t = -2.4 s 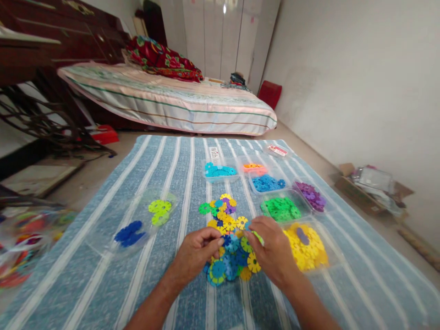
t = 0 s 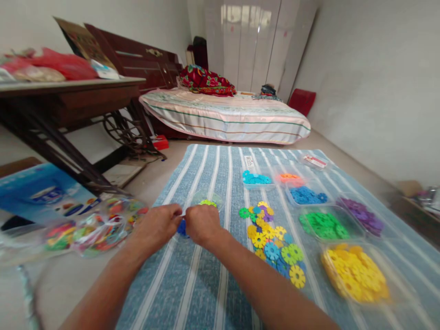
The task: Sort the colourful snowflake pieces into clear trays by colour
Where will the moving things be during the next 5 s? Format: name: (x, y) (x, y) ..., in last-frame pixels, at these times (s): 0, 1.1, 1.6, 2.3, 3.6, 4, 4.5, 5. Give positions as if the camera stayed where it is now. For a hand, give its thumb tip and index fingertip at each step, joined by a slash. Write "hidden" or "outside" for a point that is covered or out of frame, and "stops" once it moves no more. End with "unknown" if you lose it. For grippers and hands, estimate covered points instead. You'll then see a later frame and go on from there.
green snowflake piece: (244, 213) (244, 213) (244, 213) (244, 213) (258, 229) (253, 224) (250, 220) (251, 220)
yellow snowflake piece: hidden hidden hidden hidden (271, 215) (270, 215) (274, 220) (326, 233)
left hand: (180, 219)/(182, 224) (254, 234)/(256, 229) (251, 232)/(253, 233) (245, 227)/(247, 218) (258, 231)/(261, 226) (253, 225)/(256, 219) (250, 223)/(250, 212) (248, 222)/(249, 212)
right hand: (189, 217)/(189, 222) (272, 250)/(271, 246) (267, 182)/(268, 185) (267, 190)/(265, 190) (282, 223)/(278, 218) (274, 218)/(273, 217) (276, 221)/(274, 225) (335, 231)/(328, 235)

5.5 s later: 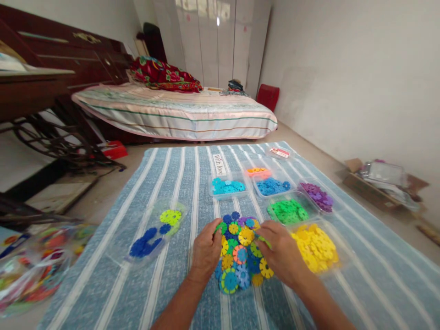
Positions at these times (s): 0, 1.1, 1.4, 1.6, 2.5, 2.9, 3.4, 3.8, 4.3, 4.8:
right hand: (262, 239)/(256, 235) (279, 238)/(279, 234) (251, 240)/(250, 240) (269, 236)/(265, 240) (256, 226)/(253, 227) (254, 223)/(256, 229) (302, 225)/(304, 229) (257, 232)/(255, 235) (261, 232)/(258, 237) (284, 232)/(280, 232)

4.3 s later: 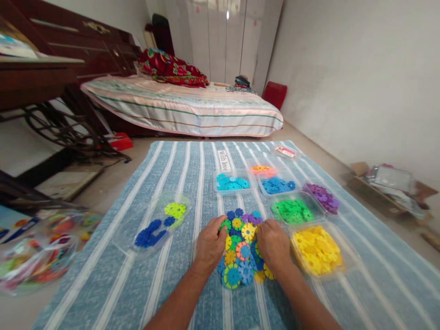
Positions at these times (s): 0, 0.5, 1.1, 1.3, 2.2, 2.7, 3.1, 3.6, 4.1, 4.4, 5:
small golden yellow snowflake piece: hidden hidden hidden hidden hidden (236, 222) (236, 222) (235, 218) (248, 208) (289, 219) hidden
left hand: (224, 227)/(228, 218) (224, 226)/(228, 217) (222, 226)/(225, 213) (222, 226)/(224, 212) (277, 199)/(280, 188) (235, 225)/(235, 225) (233, 228)/(233, 224) (236, 218)/(235, 220) (248, 208)/(248, 210) (283, 220)/(288, 213) (218, 238)/(217, 238)
right hand: (263, 230)/(260, 235) (289, 231)/(284, 231) (250, 237)/(246, 235) (245, 236)/(245, 229) (252, 232)/(243, 230) (261, 225)/(253, 226) (263, 223)/(255, 228) (263, 222)/(256, 228) (262, 221)/(257, 228) (262, 222)/(256, 228) (266, 222)/(259, 226)

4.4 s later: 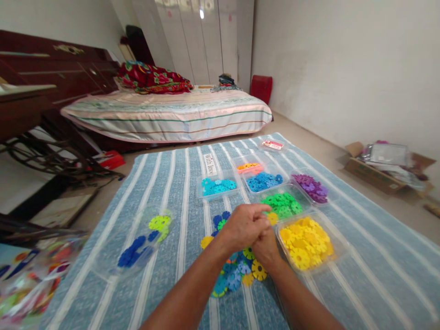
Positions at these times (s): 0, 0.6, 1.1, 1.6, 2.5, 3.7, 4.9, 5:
small golden yellow snowflake piece: hidden (209, 242) (207, 244) (206, 245) (280, 203) stops
yellow snowflake piece: (241, 231) (243, 231) (313, 249) hidden hidden hidden hidden hidden
large yellow snowflake piece: hidden (210, 252) (210, 252) (210, 252) (210, 252) (210, 252) (222, 240) (247, 239)
left hand: (264, 221)/(271, 213) (205, 247)/(204, 248) (204, 252)/(204, 246) (206, 252)/(203, 249) (234, 211)/(233, 213) (245, 211)/(244, 210) (227, 240)/(225, 243) (248, 237)/(249, 237)
right hand: (247, 225)/(242, 231) (249, 226)/(243, 230) (296, 242)/(294, 236) (257, 253)/(249, 253) stops

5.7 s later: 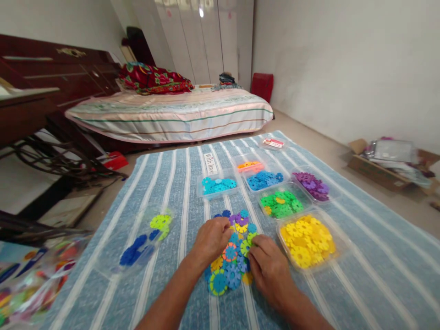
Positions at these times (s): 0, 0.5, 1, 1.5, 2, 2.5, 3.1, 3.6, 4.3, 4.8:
orange snowflake piece: (230, 252) (230, 252) (230, 252) (230, 252) (230, 252) (230, 252) (230, 252) (230, 252) (227, 243) (230, 188)
blue snowflake piece: (230, 252) (230, 252) (230, 252) (230, 252) (230, 252) (230, 252) (235, 250) (239, 247) (234, 238) (243, 236)
left hand: (227, 232)/(228, 237) (214, 226)/(214, 235) (212, 228)/(213, 234) (213, 229)/(214, 235) (213, 229)/(214, 235) (220, 237)/(220, 241) (219, 249)/(222, 247) (218, 249)/(220, 246) (226, 250)/(228, 248) (229, 186)/(230, 189)
right hand: (256, 256)/(247, 257) (284, 200)/(282, 203) (283, 198)/(283, 203) (280, 210)/(286, 216) (270, 207)/(272, 207) (301, 212)/(307, 220) (230, 260)/(229, 247) (242, 250)/(239, 251) (232, 239)/(236, 247) (242, 237)/(242, 247)

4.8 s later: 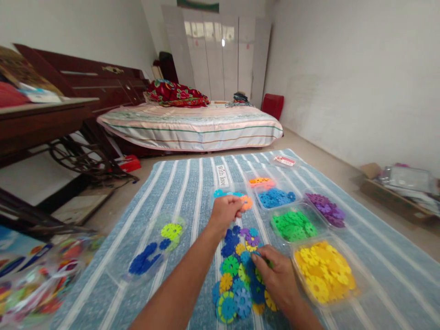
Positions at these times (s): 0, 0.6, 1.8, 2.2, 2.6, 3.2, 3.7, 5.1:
purple snowflake piece: (245, 234) (245, 234) (245, 234) (245, 234) (245, 234) (244, 234) (251, 224) hidden
left hand: (244, 200)/(245, 203) (234, 246)/(234, 248) (234, 271)/(233, 266) (234, 271)/(230, 267) (233, 273)/(228, 268) (232, 269)/(227, 265) (232, 265)/(226, 263) (227, 261)/(223, 260)
right hand: (255, 255)/(255, 266) (258, 256)/(250, 252) (252, 231)/(252, 231) (260, 237)/(256, 239) (247, 203)/(249, 199) (251, 234)/(250, 235) (262, 227)/(258, 229) (235, 260)/(234, 265)

